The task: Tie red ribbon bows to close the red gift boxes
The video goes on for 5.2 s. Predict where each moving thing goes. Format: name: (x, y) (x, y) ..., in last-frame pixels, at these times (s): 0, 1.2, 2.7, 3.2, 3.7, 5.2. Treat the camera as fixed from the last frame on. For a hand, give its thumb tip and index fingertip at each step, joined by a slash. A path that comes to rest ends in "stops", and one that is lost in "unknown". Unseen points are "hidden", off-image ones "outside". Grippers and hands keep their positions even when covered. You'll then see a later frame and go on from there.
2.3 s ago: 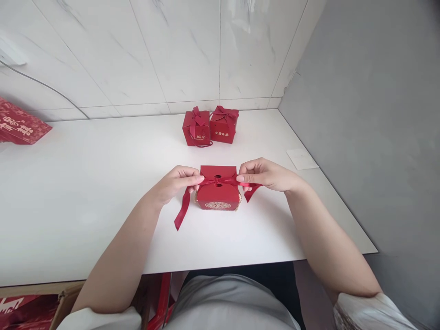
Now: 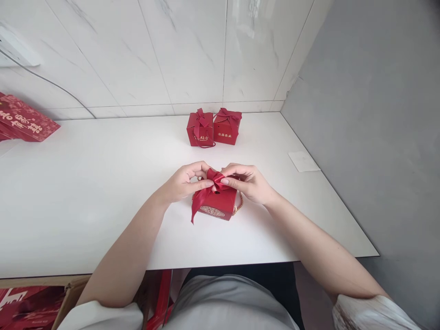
left hand: (214, 183)/(214, 180) (217, 189)/(218, 171) (215, 182)/(212, 182) (216, 195)/(219, 184) (216, 192)/(217, 187) (212, 177)/(214, 176)
right hand: (223, 182)/(221, 180) (217, 184)/(219, 177) (220, 184)/(225, 189) (220, 188)/(222, 190) (227, 184)/(225, 192) (223, 177)/(223, 185)

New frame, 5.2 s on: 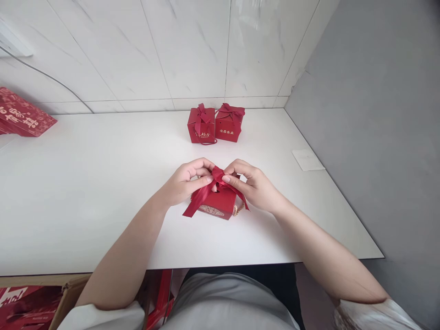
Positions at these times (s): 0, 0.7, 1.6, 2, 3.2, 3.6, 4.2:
left hand: (214, 176)/(216, 174) (214, 171)/(213, 168) (213, 177)/(226, 171) (217, 169)/(218, 174) (214, 171)/(216, 167) (216, 172)/(223, 175) (217, 184)/(221, 182)
right hand: (225, 176)/(225, 184) (228, 177)/(225, 181) (221, 175)/(219, 182) (219, 181)/(223, 182) (221, 176)/(219, 178) (223, 185)/(213, 188) (221, 188)/(227, 187)

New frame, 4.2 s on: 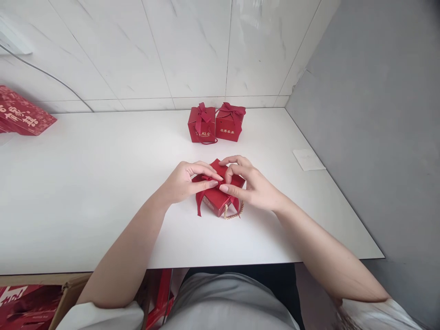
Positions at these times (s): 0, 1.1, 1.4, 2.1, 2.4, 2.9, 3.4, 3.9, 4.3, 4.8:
left hand: (217, 183)/(221, 181) (211, 179)/(222, 179) (210, 177)/(217, 183) (212, 180)/(212, 178) (211, 183)/(204, 186) (209, 175)/(210, 182) (213, 181)/(208, 188) (202, 183)/(197, 190) (210, 184)/(203, 188) (212, 181)/(204, 192)
right hand: (221, 187)/(227, 187) (222, 183)/(222, 184) (221, 184)/(222, 184) (221, 180)/(216, 184) (220, 180)/(219, 185) (222, 180)/(219, 184) (226, 178)/(225, 183) (237, 175)/(237, 178) (237, 160)/(235, 173) (229, 170)/(234, 181)

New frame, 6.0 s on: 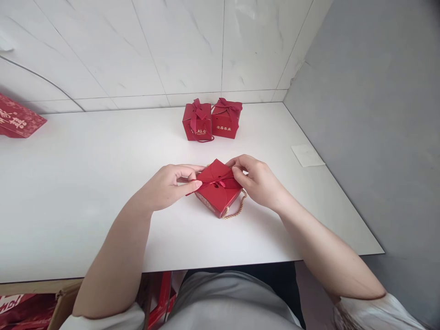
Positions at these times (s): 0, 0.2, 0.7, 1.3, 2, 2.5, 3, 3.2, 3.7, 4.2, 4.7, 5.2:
red gift box with gold rope handle: (219, 189) (219, 189) (218, 192) (219, 192) (217, 195) (219, 194) (219, 194) (219, 195) (221, 194) (219, 197) (220, 198) (221, 195)
red satin ribbon: (219, 182) (219, 181) (218, 186) (209, 185) (217, 192) (219, 188) (220, 189) (220, 190) (220, 189) (217, 192) (218, 193) (219, 188)
left hand: (202, 182)/(190, 195) (203, 182)/(189, 194) (197, 184)/(190, 184) (198, 180)/(195, 187) (204, 178)/(195, 188) (220, 195)/(214, 179) (218, 188)/(214, 190) (218, 189)/(214, 191) (221, 195)/(214, 187) (203, 180)/(202, 176) (201, 190)/(202, 191) (209, 184)/(190, 193)
right hand: (236, 170)/(235, 178) (237, 171)/(235, 177) (238, 158)/(238, 175) (215, 190)/(215, 179) (237, 194)/(229, 205) (238, 172)/(245, 179) (253, 201)/(257, 219) (255, 209)/(258, 229) (246, 166)/(240, 173) (232, 186)/(238, 189) (229, 188)/(237, 197) (234, 180)/(245, 191)

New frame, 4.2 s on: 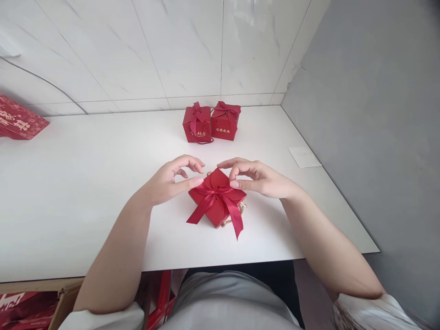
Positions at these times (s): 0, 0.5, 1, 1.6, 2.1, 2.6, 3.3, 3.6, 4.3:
red satin ribbon: (217, 192) (217, 193) (219, 188) (220, 184) (220, 185) (221, 181) (215, 183) (215, 183) (220, 183)
left hand: (203, 181)/(202, 177) (201, 190)/(201, 191) (208, 184)/(190, 193) (210, 180)/(188, 187) (209, 180)/(188, 187) (210, 171)/(201, 180) (202, 188)/(195, 196) (202, 191)/(189, 198) (206, 173)/(206, 165)
right hand: (231, 185)/(237, 189) (228, 188)/(235, 197) (232, 180)/(243, 191) (233, 176)/(244, 188) (233, 174)/(240, 187) (237, 158)/(233, 171) (219, 184)/(220, 183) (221, 183)/(220, 186) (240, 162)/(238, 171)

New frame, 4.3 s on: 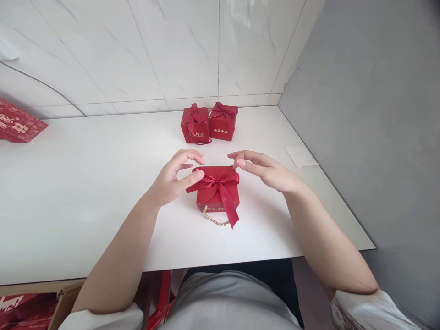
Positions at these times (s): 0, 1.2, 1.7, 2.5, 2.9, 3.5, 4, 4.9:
left hand: (203, 173)/(203, 166) (215, 187)/(215, 186) (202, 181)/(201, 182) (202, 168)/(211, 169) (203, 171)/(209, 175) (201, 173)/(196, 188) (208, 184)/(202, 184) (212, 205)/(207, 189)
right hand: (237, 162)/(235, 170) (234, 176)/(242, 184) (237, 181)/(240, 189) (236, 178)/(240, 188) (234, 170)/(239, 181) (234, 174)/(237, 181) (225, 187)/(218, 185) (223, 191)/(222, 190)

